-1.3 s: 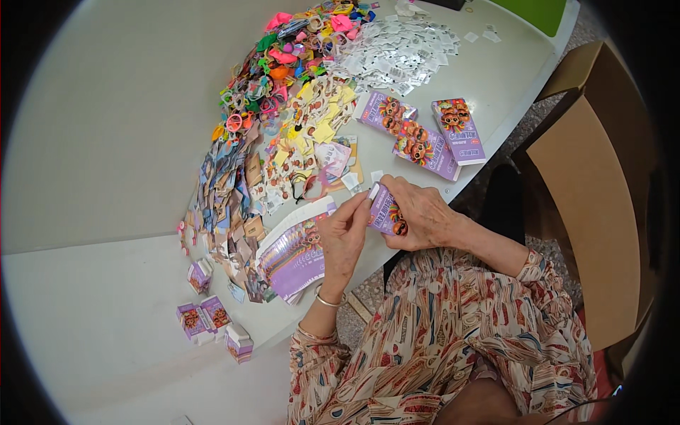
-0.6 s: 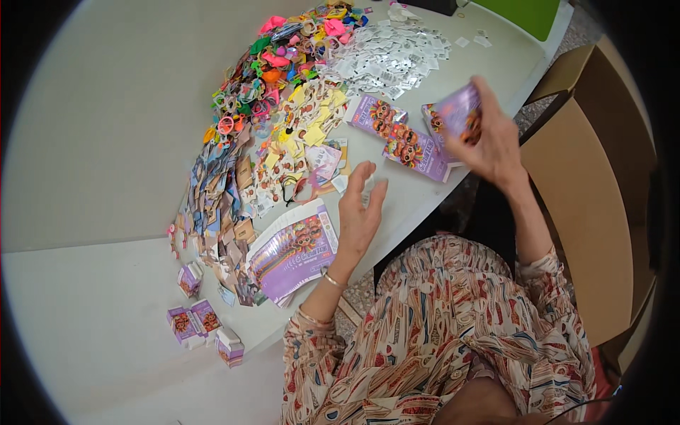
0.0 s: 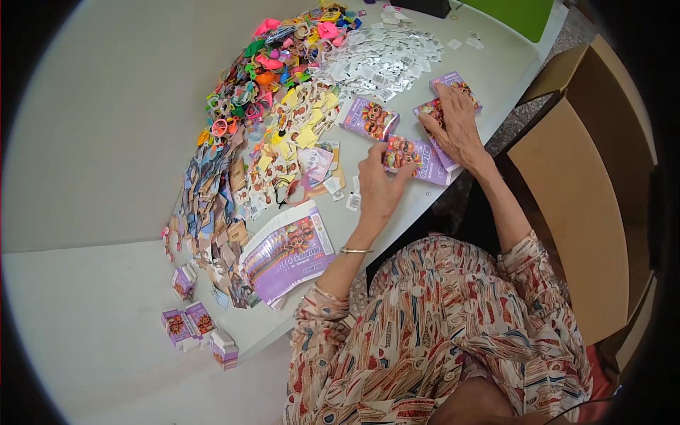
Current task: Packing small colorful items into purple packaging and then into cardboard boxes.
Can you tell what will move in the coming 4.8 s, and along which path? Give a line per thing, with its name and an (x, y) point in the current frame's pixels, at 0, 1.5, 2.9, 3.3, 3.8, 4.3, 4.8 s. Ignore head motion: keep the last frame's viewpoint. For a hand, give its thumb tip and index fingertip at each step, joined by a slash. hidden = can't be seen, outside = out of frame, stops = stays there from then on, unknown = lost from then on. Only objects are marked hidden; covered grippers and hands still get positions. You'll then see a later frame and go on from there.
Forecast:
purple printed box: (415, 160) (419, 181) (394, 194) (388, 186) (390, 191) (386, 189) (393, 181)
pink and purple picture card: (314, 165) (314, 165) hidden (320, 157) (301, 156) (351, 173) hidden
left hand: (402, 163)/(385, 147) (356, 205)/(350, 199) (339, 168)/(335, 160) (333, 170)/(315, 165) (310, 164)/(304, 163) (325, 182)/(323, 172) (363, 183)/(365, 165)
right hand: (423, 117)/(439, 84) (422, 210)/(431, 150) (397, 217)/(402, 168) (386, 209)/(397, 162) (384, 208)/(396, 166) (381, 207)/(393, 164) (382, 201)/(399, 157)

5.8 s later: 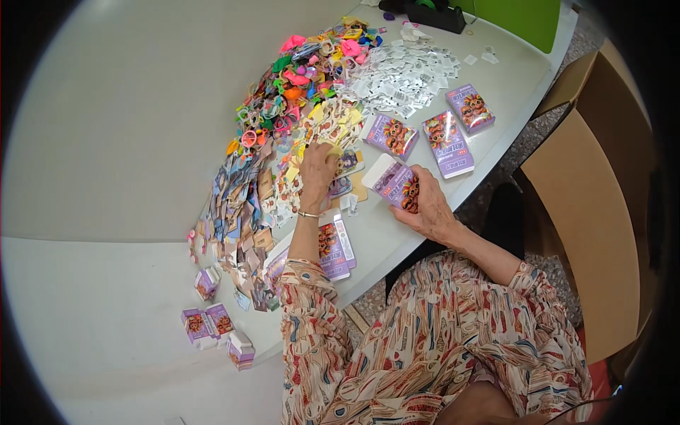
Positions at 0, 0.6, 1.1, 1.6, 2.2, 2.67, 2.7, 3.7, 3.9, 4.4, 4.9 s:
purple printed box: (399, 188) (403, 190) (399, 188) (393, 191) (399, 195) (405, 197) (407, 197) (417, 203) stops
pink and black hair ties: (315, 203) (315, 203) (318, 199) (344, 184) (388, 175) hidden hidden hidden hidden hidden hidden
left hand: (332, 155)/(328, 147) (376, 184)/(377, 173) (312, 203)/(305, 207) (324, 174)/(329, 166) (373, 187)/(381, 174) (390, 194)/(387, 179) (391, 194)/(389, 179) (399, 199)/(406, 183) (408, 209)/(402, 182) (407, 201)/(409, 192) (405, 214)/(404, 193)
right hand: (396, 210)/(411, 167) (397, 208)/(409, 166) (397, 210)/(411, 166) (394, 213)/(403, 168) (395, 217)/(406, 170) (395, 222)/(406, 161) (396, 222)/(406, 162) (415, 219)/(412, 177) (416, 221)/(413, 177) stops

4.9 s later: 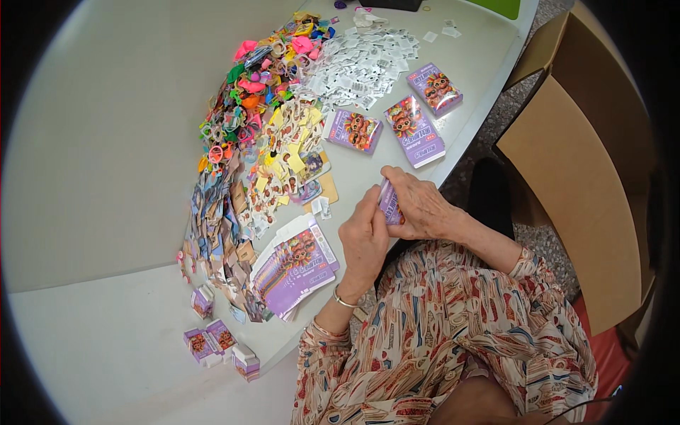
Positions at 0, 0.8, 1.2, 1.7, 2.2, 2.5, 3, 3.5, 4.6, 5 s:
purple printed box: (390, 202) (410, 120) (428, 77) stops
purple printed box: (414, 131) (414, 131) (414, 131) (402, 127) (404, 170) (396, 177) (379, 198) (378, 200) (381, 200) (386, 190)
blue picture card: (306, 192) (306, 192) (306, 192) (306, 192) (306, 192) (306, 192) (308, 191) (310, 189) (343, 203) (369, 177)
left hand: (378, 211)/(374, 189) (392, 201)/(374, 172) (414, 203)/(399, 174) (408, 170)/(408, 142) (330, 198)/(325, 189) (322, 198)/(317, 197) (316, 196)/(316, 191) (320, 194)/(314, 187) (309, 206)/(307, 198) (363, 181)/(363, 171)
right hand: (388, 220)/(386, 170) (402, 138)/(420, 87) (408, 120)/(420, 84) (426, 132)/(428, 121) (406, 190)/(405, 136) (404, 199)/(404, 147) (388, 221)/(382, 172) (386, 220)/(384, 175) (384, 221)/(381, 179) (388, 211)/(389, 168)

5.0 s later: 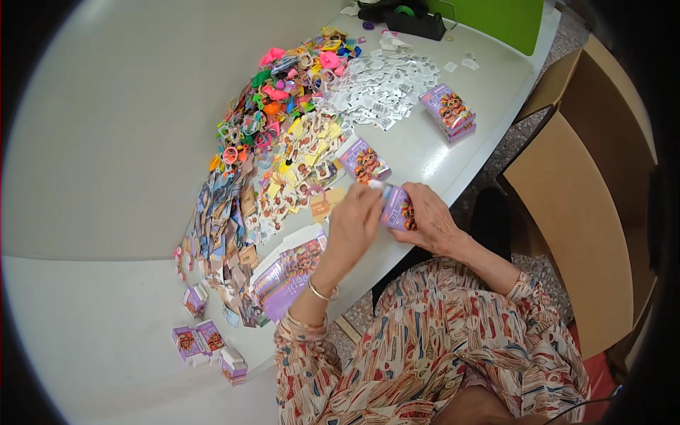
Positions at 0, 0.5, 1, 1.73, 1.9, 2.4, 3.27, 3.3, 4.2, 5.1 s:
purple printed box: (398, 208) (406, 201) (413, 197) (400, 197) (396, 196) (400, 197) hidden hidden (394, 198) (394, 201)
left hand: (378, 197)/(379, 188) (377, 108)/(363, 95) (309, 162)/(305, 159) (330, 179)/(322, 173) (316, 173)/(313, 168) (380, 195)/(385, 180) (311, 192)/(308, 181) (312, 192)/(309, 182) (369, 190)/(369, 182) (274, 179)/(267, 178)
right hand: (398, 229)/(404, 188) (399, 216)/(415, 179) (406, 213)/(420, 173) (397, 214)/(411, 176) stops

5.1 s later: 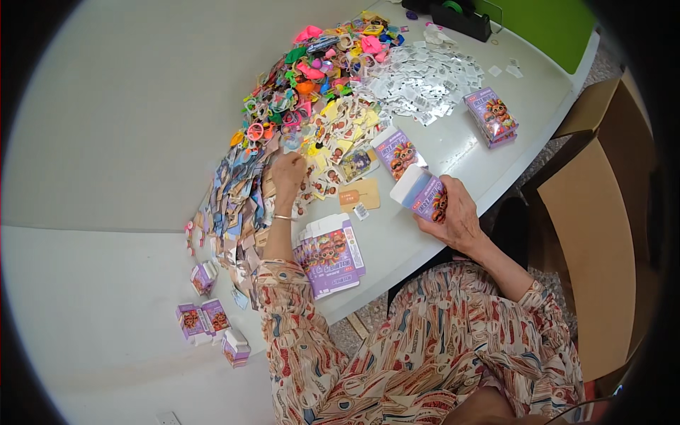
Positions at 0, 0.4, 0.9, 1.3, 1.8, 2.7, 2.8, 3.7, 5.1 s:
purple printed box: (429, 199) (430, 195) (434, 195) (436, 193) (441, 196) (446, 192) (446, 194) (453, 203) (490, 104)
left hand: (304, 159)/(297, 157) (340, 150)/(347, 145) (416, 183)/(425, 173) (421, 195)/(424, 175) (435, 197)/(430, 182) (415, 189)/(417, 177) (417, 184)/(423, 175) (444, 200)/(443, 187) (428, 180)/(396, 143)
right hand: (423, 214)/(440, 178) (424, 211)/(444, 174) (424, 211)/(445, 175) (424, 210)/(447, 174) (426, 213)/(449, 172) (431, 209)/(455, 164) (434, 211)/(454, 168) (448, 221)/(456, 172) (480, 114)/(498, 78)

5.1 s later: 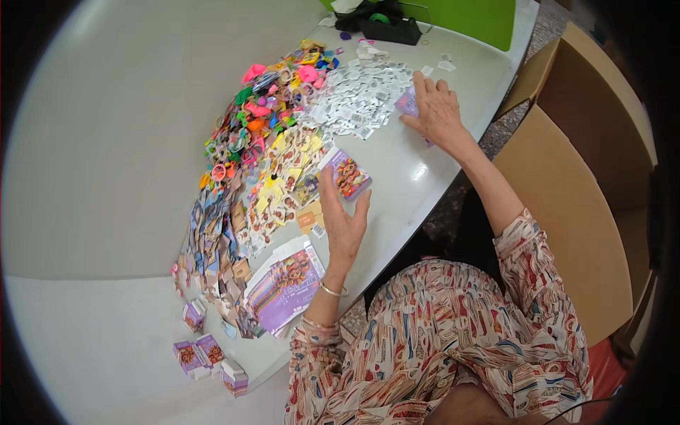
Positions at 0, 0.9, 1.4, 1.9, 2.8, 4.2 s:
purple printed box: (347, 175) (367, 191) (369, 196) (366, 213) (343, 226) (355, 213)
tan card: (310, 217) (310, 217) (315, 218) (316, 219) (328, 221) hidden
left hand: (366, 194)/(329, 168) (387, 219)/(365, 183) (315, 222)/(297, 214) (322, 224)/(298, 220) (332, 219)/(314, 217) (335, 205)/(336, 203)
right hand: (408, 118)/(418, 79) (374, 207)/(385, 166) (381, 212)/(388, 167) (389, 227)/(384, 192) (368, 238)/(365, 207) (373, 229)/(369, 185)

